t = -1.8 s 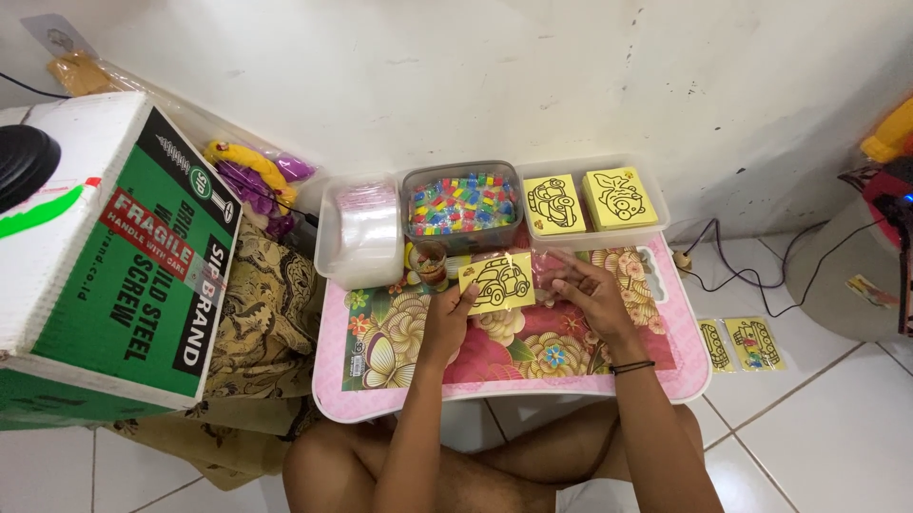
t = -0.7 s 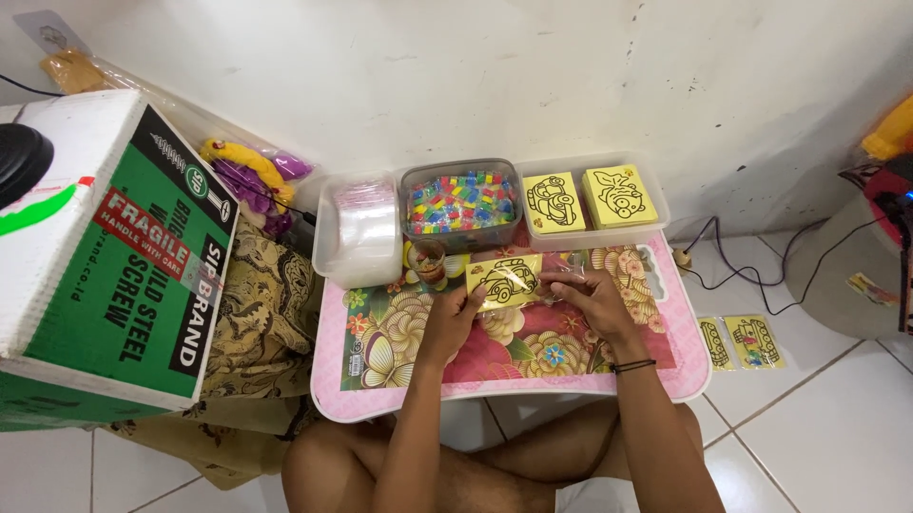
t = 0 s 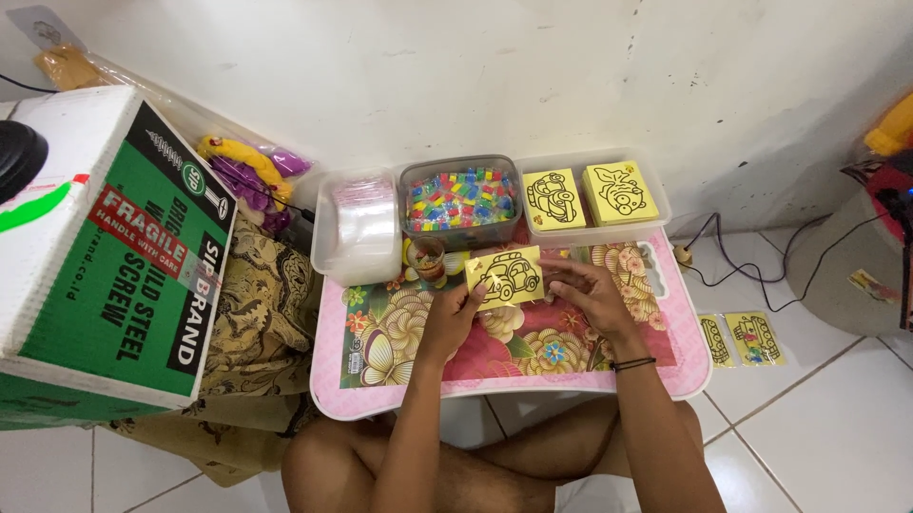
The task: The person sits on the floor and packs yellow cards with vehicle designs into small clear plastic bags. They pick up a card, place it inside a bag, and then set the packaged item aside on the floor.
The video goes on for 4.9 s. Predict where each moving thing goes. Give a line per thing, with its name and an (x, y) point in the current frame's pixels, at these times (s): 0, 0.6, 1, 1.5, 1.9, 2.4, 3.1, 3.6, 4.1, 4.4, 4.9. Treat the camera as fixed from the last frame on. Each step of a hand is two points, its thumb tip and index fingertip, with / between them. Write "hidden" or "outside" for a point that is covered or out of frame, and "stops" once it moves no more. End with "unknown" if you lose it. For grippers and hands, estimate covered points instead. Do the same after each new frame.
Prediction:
yellow card with car drawing: (505, 278) (504, 278) (499, 281) (499, 280) (491, 275) (501, 267) (507, 251) (508, 251) (508, 251) (506, 251) (486, 271)
small clear plastic bag: (519, 276) (518, 276) (517, 279) (515, 278) (509, 271) (529, 254) (529, 248) (529, 248) (529, 248) (525, 250) (503, 266)
thin wooden stick: hidden hidden hidden hidden hidden hidden hidden hidden hidden (420, 265) (520, 213)
left hand: (479, 287)/(484, 314) (481, 286)/(481, 316) (477, 286)/(482, 313) (477, 290)/(483, 307) (468, 280)/(479, 305) (465, 295)/(480, 307) (464, 296)/(478, 282) (462, 292)/(475, 280) (463, 291)/(478, 286) (460, 288)/(475, 300) (465, 278)/(468, 303)
right hand: (551, 285)/(541, 259) (549, 288)/(542, 254) (551, 284)/(541, 262) (569, 256)/(560, 258) (561, 210)/(552, 204) (440, 283)/(427, 259) (437, 276)/(433, 272) (434, 273)/(433, 274) (439, 273)/(435, 274) (439, 272)/(436, 275) (531, 202)/(529, 199)

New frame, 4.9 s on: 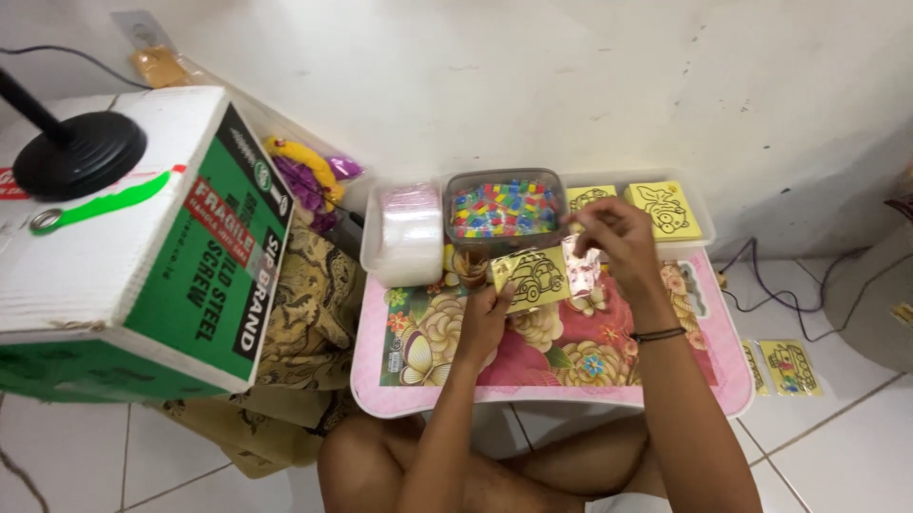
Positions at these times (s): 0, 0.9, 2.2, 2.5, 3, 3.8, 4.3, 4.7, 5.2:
thin wooden stick: (569, 225) (623, 270) hidden hidden hidden hidden hidden hidden hidden
right hand: (582, 215)/(579, 212) (620, 272)/(622, 273) (625, 273)/(625, 270) (619, 278)/(617, 275) (631, 268)/(630, 268) (621, 279)/(622, 276) (619, 284)/(621, 276) (620, 279)/(618, 266) (627, 276)/(628, 275)

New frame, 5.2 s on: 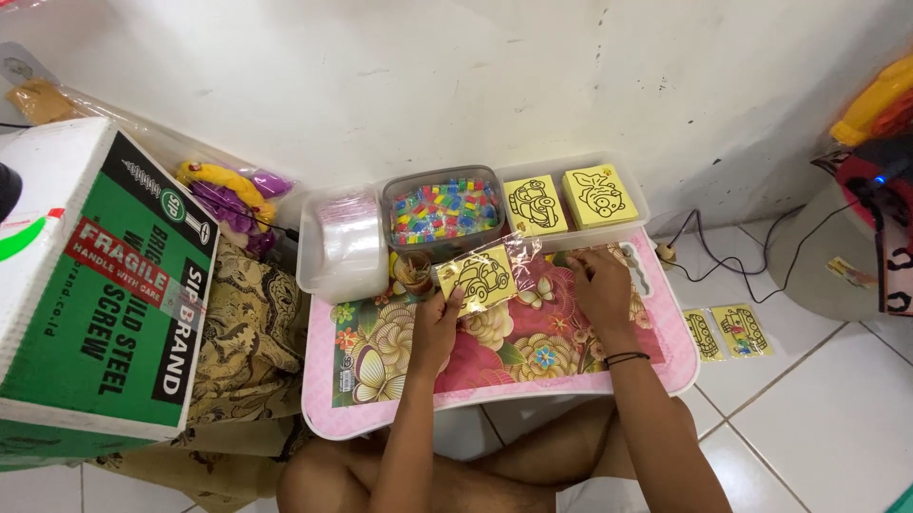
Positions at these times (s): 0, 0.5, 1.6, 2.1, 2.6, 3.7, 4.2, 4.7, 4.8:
yellow card with car drawing: (476, 281) (477, 280) (476, 279) (475, 281) (476, 282) (485, 292) (487, 293) (519, 297) (517, 300)
small clear plastic bag: (491, 275) (491, 274) (491, 274) (489, 275) (490, 276) (505, 289) (508, 290) (539, 297) (538, 300)
left hand: (459, 288)/(469, 312) (460, 289)/(469, 312) (460, 287)/(471, 311) (459, 290)/(470, 310) (459, 289)/(470, 310) (460, 294)/(469, 322) (465, 292)/(461, 320) (512, 303)/(505, 321) (506, 304)/(499, 321)
right hand: (569, 261)/(571, 260) (578, 262)/(577, 256) (579, 250)/(583, 263) (571, 257)/(570, 262) (561, 270)/(556, 263) (546, 285)/(545, 280) (541, 290)/(540, 284) (543, 291)/(542, 281) (538, 296)/(538, 286)

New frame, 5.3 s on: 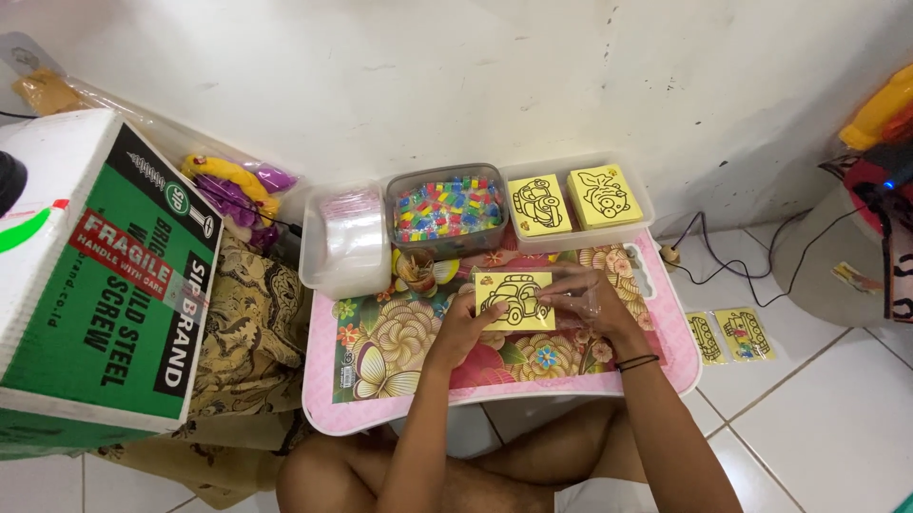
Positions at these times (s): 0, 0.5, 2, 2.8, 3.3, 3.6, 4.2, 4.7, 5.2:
small clear plastic bag: (536, 299) (533, 298) (528, 292) (532, 296) (532, 296) (531, 296) (523, 287) (510, 295) (510, 295)
right hand: (542, 305)/(540, 295) (540, 304)/(539, 292) (547, 289)/(555, 290) (546, 297)/(547, 290) (543, 294)/(549, 290) (538, 300)/(545, 295) (596, 225)/(589, 224) (491, 246)/(456, 217) (473, 250)/(459, 234)

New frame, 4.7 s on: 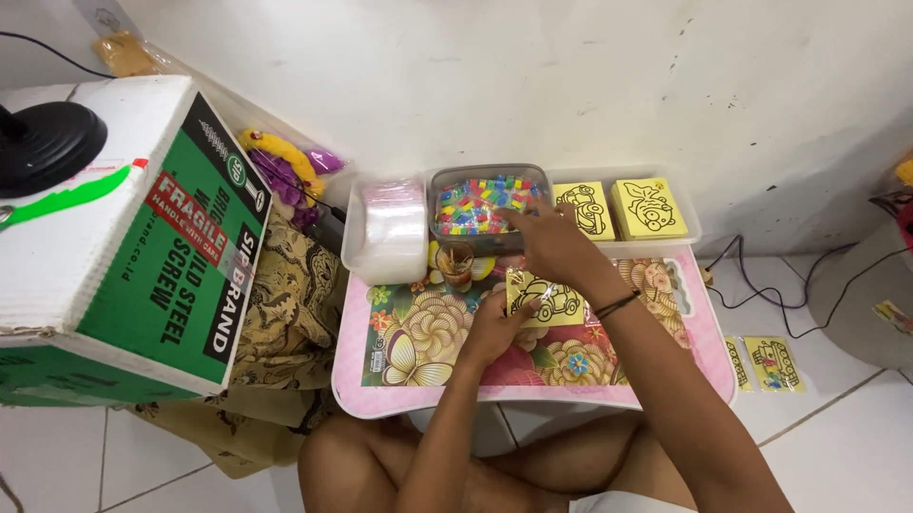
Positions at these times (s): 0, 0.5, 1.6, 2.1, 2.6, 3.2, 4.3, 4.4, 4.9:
yellow card with car drawing: (545, 299) (545, 299) (544, 296) (541, 291) (541, 292) (544, 299) (556, 315) stops
small clear plastic bag: (551, 299) (551, 299) (565, 294) (560, 289) (560, 290) (565, 299) (575, 318) stops
strip of colourful sand packets: hidden (506, 232) (602, 214) (629, 279) (581, 283) (562, 293) (557, 305) stops
right hand: (534, 249)/(502, 216) (514, 251)/(501, 234) (609, 218)/(616, 205) (634, 283)/(630, 264) (593, 287)/(591, 272) (574, 304)/(584, 276) (564, 317)/(572, 319) (567, 320)/(573, 319) (557, 311)/(563, 302)

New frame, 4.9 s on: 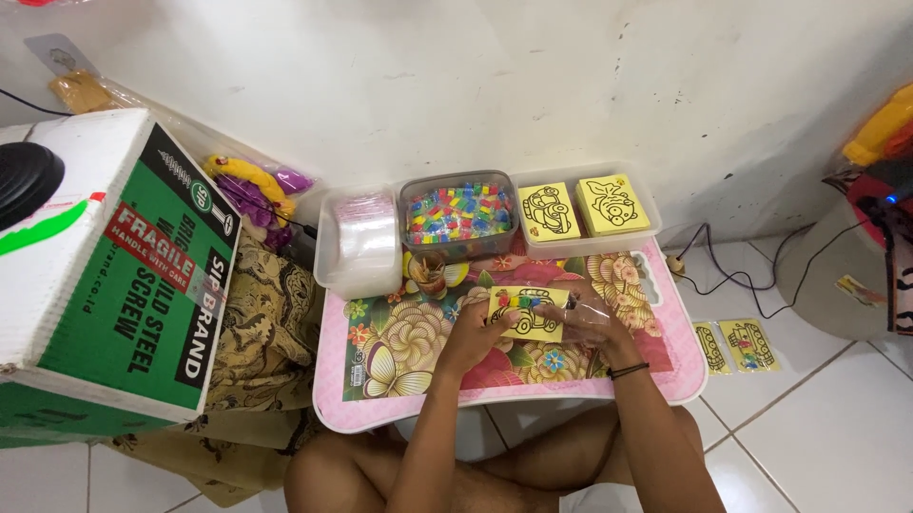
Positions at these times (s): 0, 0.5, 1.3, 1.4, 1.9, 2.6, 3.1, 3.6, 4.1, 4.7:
strip of colourful sand packets: (525, 302) (524, 303) (518, 302) (516, 301) (512, 303) (516, 309) (516, 309) (514, 315) (513, 317) (514, 308)

